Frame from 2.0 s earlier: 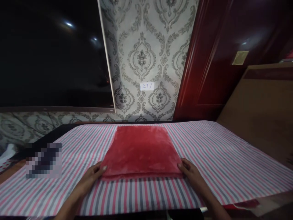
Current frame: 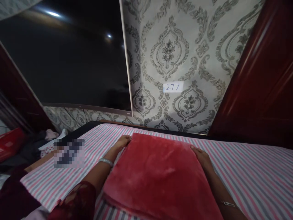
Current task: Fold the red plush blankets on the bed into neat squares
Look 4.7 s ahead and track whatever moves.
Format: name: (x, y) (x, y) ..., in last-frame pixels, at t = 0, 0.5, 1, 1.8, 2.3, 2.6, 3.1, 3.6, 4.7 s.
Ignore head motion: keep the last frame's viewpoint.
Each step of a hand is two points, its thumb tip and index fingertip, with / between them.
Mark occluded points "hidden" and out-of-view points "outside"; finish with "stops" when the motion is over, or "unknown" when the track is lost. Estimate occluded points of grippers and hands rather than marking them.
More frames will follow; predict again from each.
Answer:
red plush blanket: (160, 172) (161, 170) (162, 169) (161, 169) (160, 169) (160, 169) (160, 170) (158, 170) (156, 163)
left hand: (135, 138)/(133, 140) (138, 139)/(137, 135) (134, 133)/(133, 135) (137, 140)/(136, 140) (138, 141)/(136, 140) (137, 141)/(136, 142) (137, 138)/(136, 139) (139, 138)/(136, 139) (138, 137)/(137, 136)
right hand: (191, 146)/(188, 149) (192, 148)/(190, 144) (199, 149)/(195, 148) (191, 151)/(189, 149) (188, 157)/(185, 154) (189, 156)/(188, 154) (190, 154)/(188, 152) (191, 149)/(187, 149) (188, 151)/(189, 145)

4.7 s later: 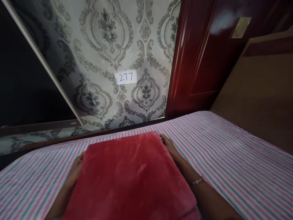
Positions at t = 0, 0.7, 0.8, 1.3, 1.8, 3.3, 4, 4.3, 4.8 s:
red plush blanket: (128, 175) (128, 185) (131, 185) (129, 181) (133, 188) (137, 208) (138, 198) (137, 199) (138, 204)
left hand: (96, 156)/(96, 153) (93, 156)/(93, 145) (106, 168)/(105, 151) (105, 191)/(106, 169) outside (79, 156)/(79, 156) (115, 161)/(111, 153) (116, 161)/(112, 153) (141, 209)/(137, 178)
right hand: (155, 143)/(155, 137) (154, 143)/(153, 133) (149, 157)/(148, 141) (156, 176)/(152, 158) outside/(177, 194) (167, 131)/(165, 132) (149, 154)/(149, 144) (149, 154)/(149, 145) (160, 183)/(157, 162)

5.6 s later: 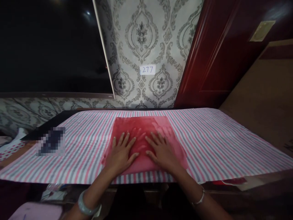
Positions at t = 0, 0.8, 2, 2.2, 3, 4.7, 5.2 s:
red plush blanket: (143, 142) (143, 145) (146, 94) (147, 122) (148, 140) (147, 137) (146, 137)
left hand: (137, 153)/(135, 139) (126, 147)/(125, 135) (110, 98)/(106, 91) (111, 123)/(110, 118) (114, 142)/(115, 142) (120, 135)/(119, 132) (130, 118)/(128, 119)
right hand: (147, 151)/(146, 138) (157, 150)/(154, 140) (179, 101)/(181, 93) (179, 126)/(175, 125) (153, 148)/(149, 146) (177, 142)/(176, 136) (172, 120)/(171, 125)

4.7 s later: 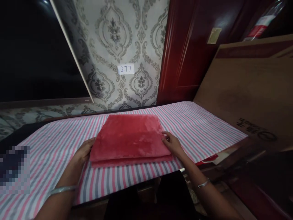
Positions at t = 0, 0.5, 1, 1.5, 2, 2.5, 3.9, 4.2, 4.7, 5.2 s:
red plush blanket: (133, 138) (133, 139) (134, 138) (134, 137) (135, 139) (135, 139) (134, 136) (135, 131) (139, 135) (137, 143)
left hand: (103, 142)/(102, 139) (113, 122)/(111, 124) (112, 126)/(111, 126) (102, 157)/(104, 152) (97, 156)/(101, 153) (97, 154)/(100, 149) (96, 156)/(104, 144) (91, 146)/(92, 133) (90, 147)/(86, 130) (70, 152)/(70, 141)
right hand: (162, 137)/(160, 132) (155, 118)/(155, 122) (157, 120)/(157, 123) (163, 150)/(161, 148) (167, 148)/(167, 149) (170, 150)/(169, 149) (169, 151)/(165, 141) (175, 137)/(176, 127) (175, 134)/(178, 123) (190, 133)/(187, 126)

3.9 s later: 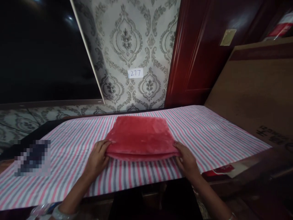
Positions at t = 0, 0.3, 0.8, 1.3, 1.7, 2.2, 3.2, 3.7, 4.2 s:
red plush blanket: (141, 137) (143, 132) (147, 136) (145, 142) (135, 131) (140, 137) (141, 142) (140, 141) (138, 140)
left hand: (106, 153)/(113, 142) (102, 142)/(104, 130) (102, 143)/(99, 128) (86, 145)/(87, 136) (90, 98)/(88, 97) (103, 159)/(107, 157) (108, 138)/(110, 137) (120, 122)/(118, 123) (116, 121)/(118, 121)
right hand: (177, 154)/(173, 144) (184, 140)/(185, 130) (184, 137)/(187, 126) (199, 136)/(197, 129) (181, 94)/(180, 92) (177, 146)/(174, 142) (127, 129)/(128, 122) stops

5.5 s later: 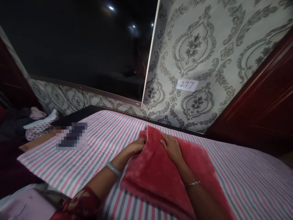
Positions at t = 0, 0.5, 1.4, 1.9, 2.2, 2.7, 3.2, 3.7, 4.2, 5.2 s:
right hand: (161, 140)/(161, 134) (161, 140)/(161, 134) (161, 140)/(161, 133) (161, 139)/(160, 133) (161, 140)/(161, 133) (163, 158)/(161, 145) (227, 210)/(222, 191) (230, 213)/(222, 195) outside/(224, 206) outside

